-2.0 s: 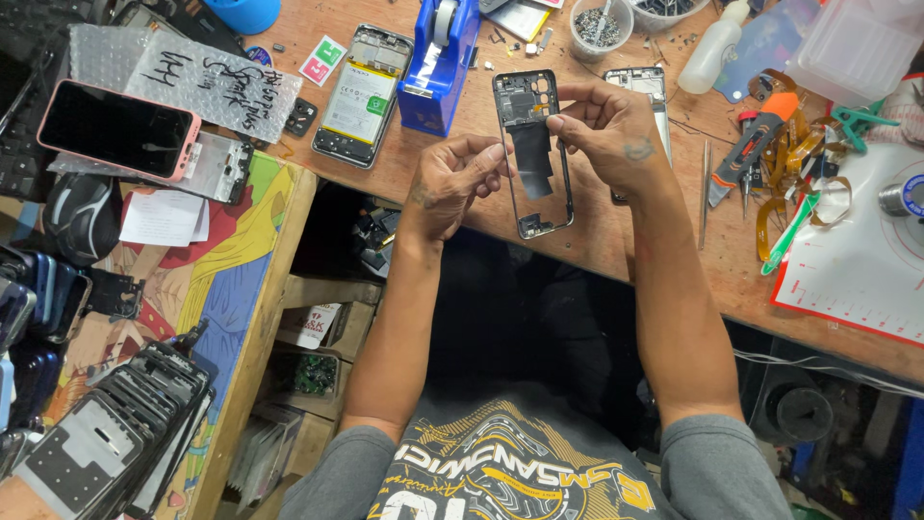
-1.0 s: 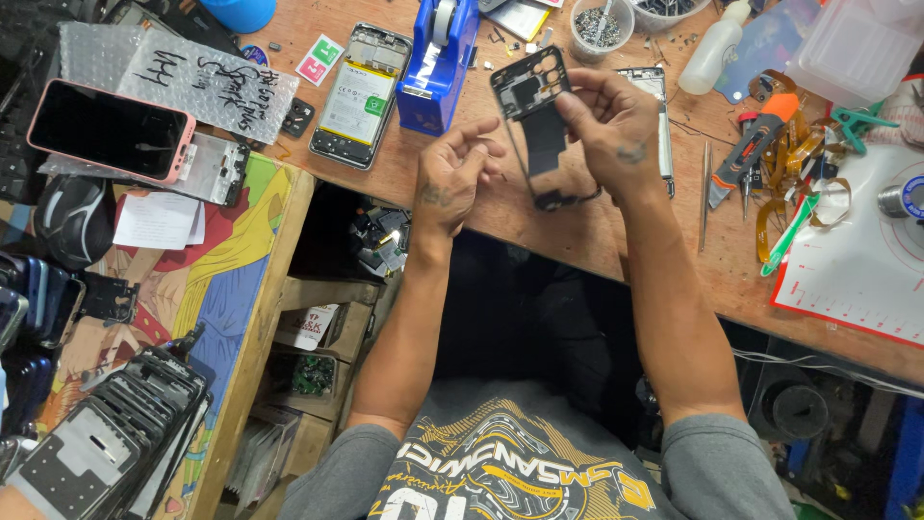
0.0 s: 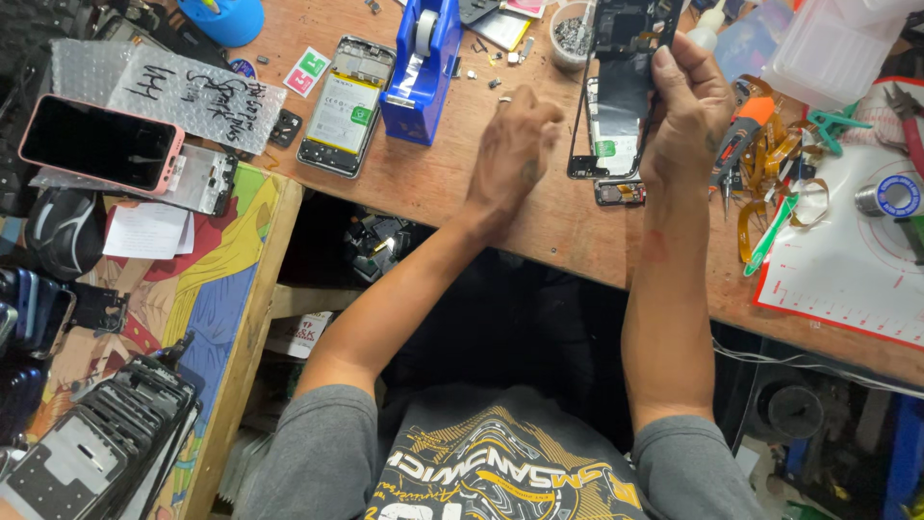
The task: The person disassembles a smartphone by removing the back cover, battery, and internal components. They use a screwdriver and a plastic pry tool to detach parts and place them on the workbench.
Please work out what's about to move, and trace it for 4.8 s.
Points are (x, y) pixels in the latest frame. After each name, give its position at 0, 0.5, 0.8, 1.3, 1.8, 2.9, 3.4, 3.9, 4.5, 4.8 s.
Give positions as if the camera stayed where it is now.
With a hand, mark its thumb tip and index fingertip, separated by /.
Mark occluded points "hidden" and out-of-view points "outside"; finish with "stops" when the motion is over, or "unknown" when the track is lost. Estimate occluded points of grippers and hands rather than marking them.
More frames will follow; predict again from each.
black phone back frame: (624, 84) (619, 86) (586, 98) (478, 83) (438, 41) hidden hidden hidden hidden hidden
opened smartphone chassis: (616, 137) (616, 137) (616, 137) (616, 137) (616, 137) (616, 137) (616, 137) (746, 94) (718, 138) (692, 148)
silver battery with green pull tab: (614, 144) (614, 144) (614, 144) (614, 144) (614, 144) (614, 144) (614, 144) (630, 132) (608, 158) (605, 164)
left hand: (556, 125)/(560, 124) (525, 103)/(528, 110) (495, 74)/(501, 70) (463, 102)/(467, 103) (434, 167)/(436, 156) (466, 174)/(466, 159) (505, 161)/(510, 149) (579, 151)/(577, 126) (582, 173)/(587, 140) (584, 180)/(591, 145)
right hand: (663, 53)/(666, 31) (660, 55)/(663, 34) (619, 65)/(621, 45) (536, 133)/(528, 117) (487, 130)/(481, 110) (314, 209)/(310, 180) (613, 175)/(683, 127) (603, 164)/(668, 108) (608, 177)/(618, 138) (609, 171)/(613, 142)

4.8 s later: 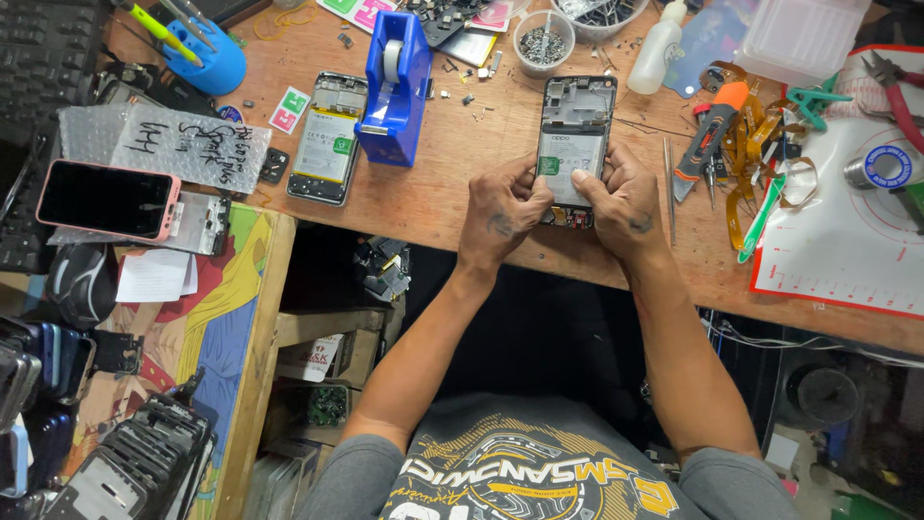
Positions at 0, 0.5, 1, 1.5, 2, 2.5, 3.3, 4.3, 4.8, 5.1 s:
opened smartphone chassis: (575, 152) (574, 151) (570, 151) (573, 160) (571, 157) (562, 158) (556, 150) stops
left hand: (549, 186)/(552, 151) (529, 180)/(541, 150) (549, 185)/(540, 157) (543, 193)/(541, 164) (541, 179)/(535, 160) (533, 179)/(519, 188) (515, 168)/(516, 176) (473, 134)/(477, 143) (519, 142)/(518, 150) (523, 142)/(525, 147)
right hand: (575, 174)/(576, 146) (577, 172)/(577, 144) (571, 174)/(574, 144) (559, 186)/(573, 144) (561, 182)/(573, 145) (551, 191)/(558, 154) (555, 185)/(556, 157) (559, 191)/(557, 160) (557, 198)/(558, 165) (568, 183)/(567, 159)

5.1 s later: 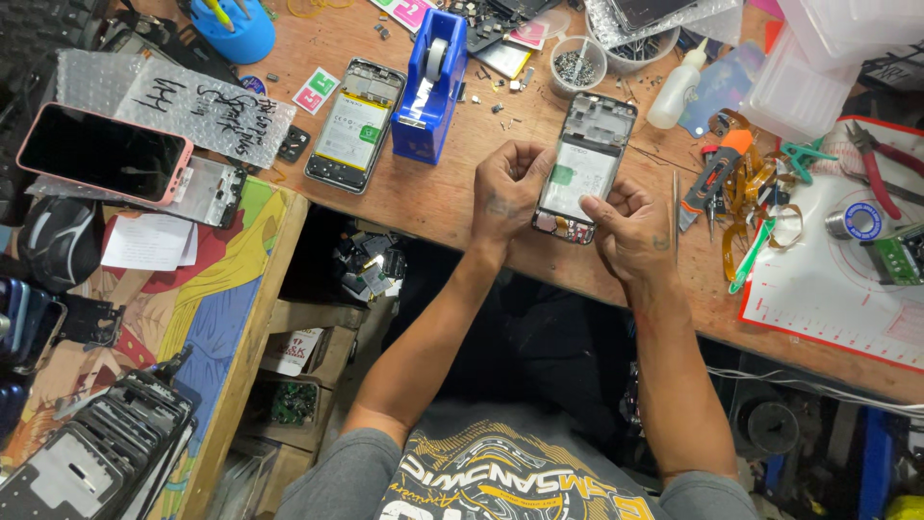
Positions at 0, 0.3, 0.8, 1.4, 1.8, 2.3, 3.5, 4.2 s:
opened smartphone chassis: (585, 168) (610, 164) (587, 176) (555, 209) (540, 184) (524, 192) (516, 196) (518, 198)
silver battery with green pull tab: (579, 182) (595, 177) (567, 179) (545, 207) (539, 180) (526, 187) (514, 188) (517, 192)
left hand: (554, 152)/(552, 158) (552, 177)/(551, 178) (530, 156)/(535, 155) (546, 164)/(539, 174) (539, 160)/(543, 159) (518, 154)/(533, 132) (503, 167)/(529, 138) (500, 174)/(524, 149)
right hand: (590, 198)/(590, 175) (597, 194)/(606, 165) (610, 184)/(612, 165) (575, 195)/(581, 181) (575, 169)/(572, 164) (542, 191)/(546, 176) (547, 178)/(543, 170) (534, 176)/(541, 161)

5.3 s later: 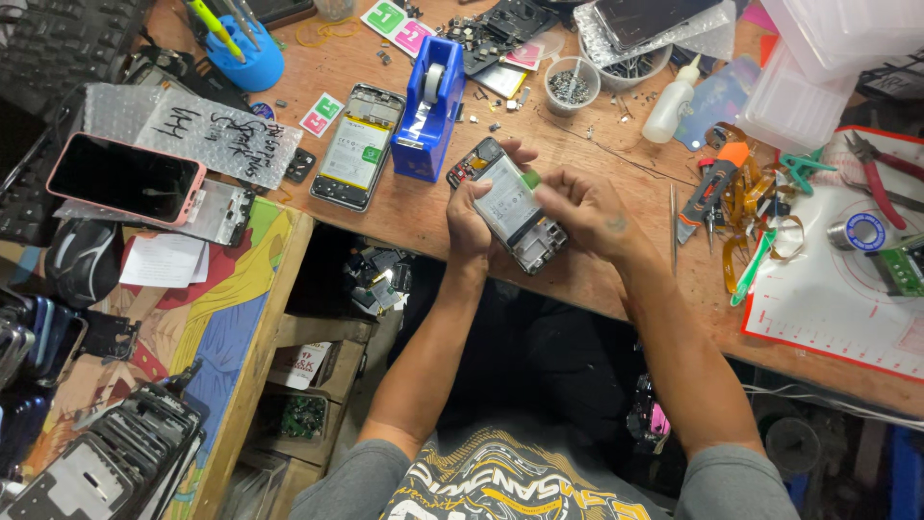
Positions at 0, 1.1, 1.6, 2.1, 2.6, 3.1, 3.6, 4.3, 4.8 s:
opened smartphone chassis: (507, 205) (516, 210) (519, 229) (523, 231) (522, 225) (527, 237) (529, 248) (518, 221) (521, 211)
silver battery with green pull tab: (504, 199) (516, 202) (521, 222) (528, 224) (525, 220) (533, 231) (539, 240) (558, 213) (587, 209)
left hand: (484, 186)/(516, 145) (499, 185)/(532, 134) (517, 177)/(551, 157) (543, 182)/(567, 168) (545, 172)/(564, 150) (554, 186)/(580, 170) (563, 189)/(589, 185) (554, 179)/(543, 146) (576, 186)/(513, 135)
right hand: (541, 193)/(540, 195) (551, 197)/(543, 183) (536, 206)/(562, 227) (545, 221)/(565, 233) (541, 210)/(556, 227) (549, 235)/(573, 248) (566, 248)/(583, 265) (584, 208)/(597, 227) (573, 211)/(582, 201)

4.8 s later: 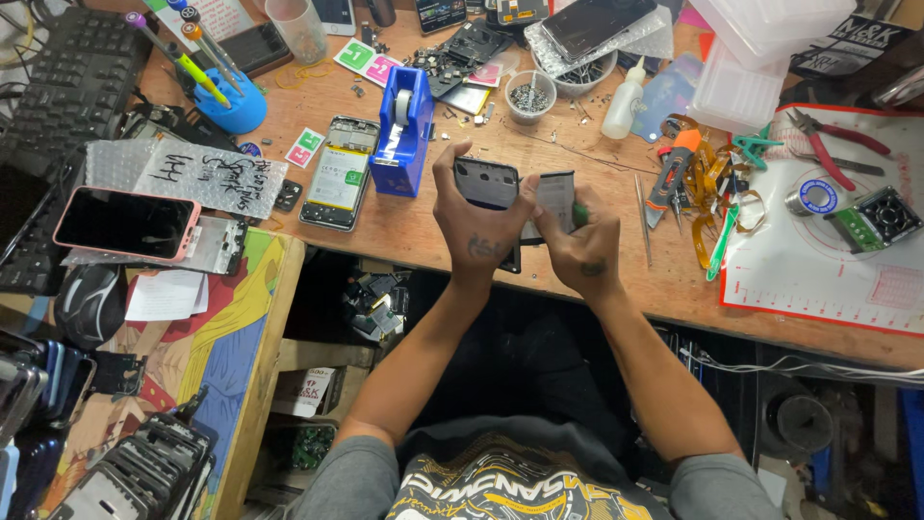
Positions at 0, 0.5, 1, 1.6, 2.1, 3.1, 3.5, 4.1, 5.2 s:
opened smartphone chassis: (487, 212) (426, 192) (395, 162) (426, 164) (504, 172) (510, 170) (508, 174) (510, 178) (505, 183)
silver battery with green pull tab: (549, 205) (563, 276) (389, 308) hidden hidden hidden hidden hidden hidden
clear battery adhesive film: hidden hidden (381, 152) (413, 155) (497, 176) (514, 184) (511, 187) (518, 193) (510, 198)
left hand: (533, 183)/(471, 144) (409, 143)/(379, 107) (331, 121)/(329, 113) (361, 132)/(365, 110) (468, 182)/(445, 154) (484, 149)/(514, 150) (479, 152)/(516, 156) (516, 163)/(523, 181) (489, 164)/(511, 160)
right hand: (535, 208)/(543, 199) (558, 286)/(555, 265) (387, 313)/(383, 286) (520, 308)/(508, 281) (558, 167)/(566, 125) (536, 163)/(543, 159) (529, 167)/(538, 164) (529, 167)/(537, 166) (526, 172)/(525, 166)

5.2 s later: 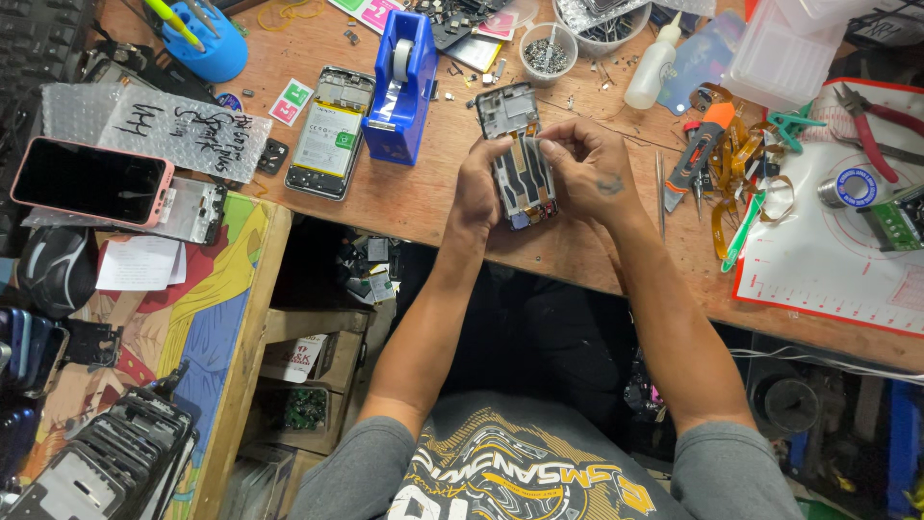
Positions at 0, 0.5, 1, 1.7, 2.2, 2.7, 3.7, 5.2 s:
opened smartphone chassis: (517, 156) (513, 157) (508, 146) (504, 144) (508, 121) (513, 124) (524, 125) (544, 136)
clear battery adhesive film: (521, 173) (518, 174) (511, 163) (510, 163) (519, 141) (521, 143) (538, 137) (556, 149)
left hand: (500, 134)/(524, 130) (469, 102)/(540, 99) (458, 90)/(529, 87) (446, 102)/(520, 84) (483, 107)/(537, 129) (481, 114)/(532, 108) (505, 120)/(532, 159) (512, 116)/(557, 152)
right hand: (541, 146)/(540, 139) (524, 155)/(533, 141) (523, 171)/(522, 163) (535, 162)/(544, 158) (537, 158)/(541, 156) (542, 153)/(545, 154) (536, 163)/(543, 180) (568, 169)/(573, 179)

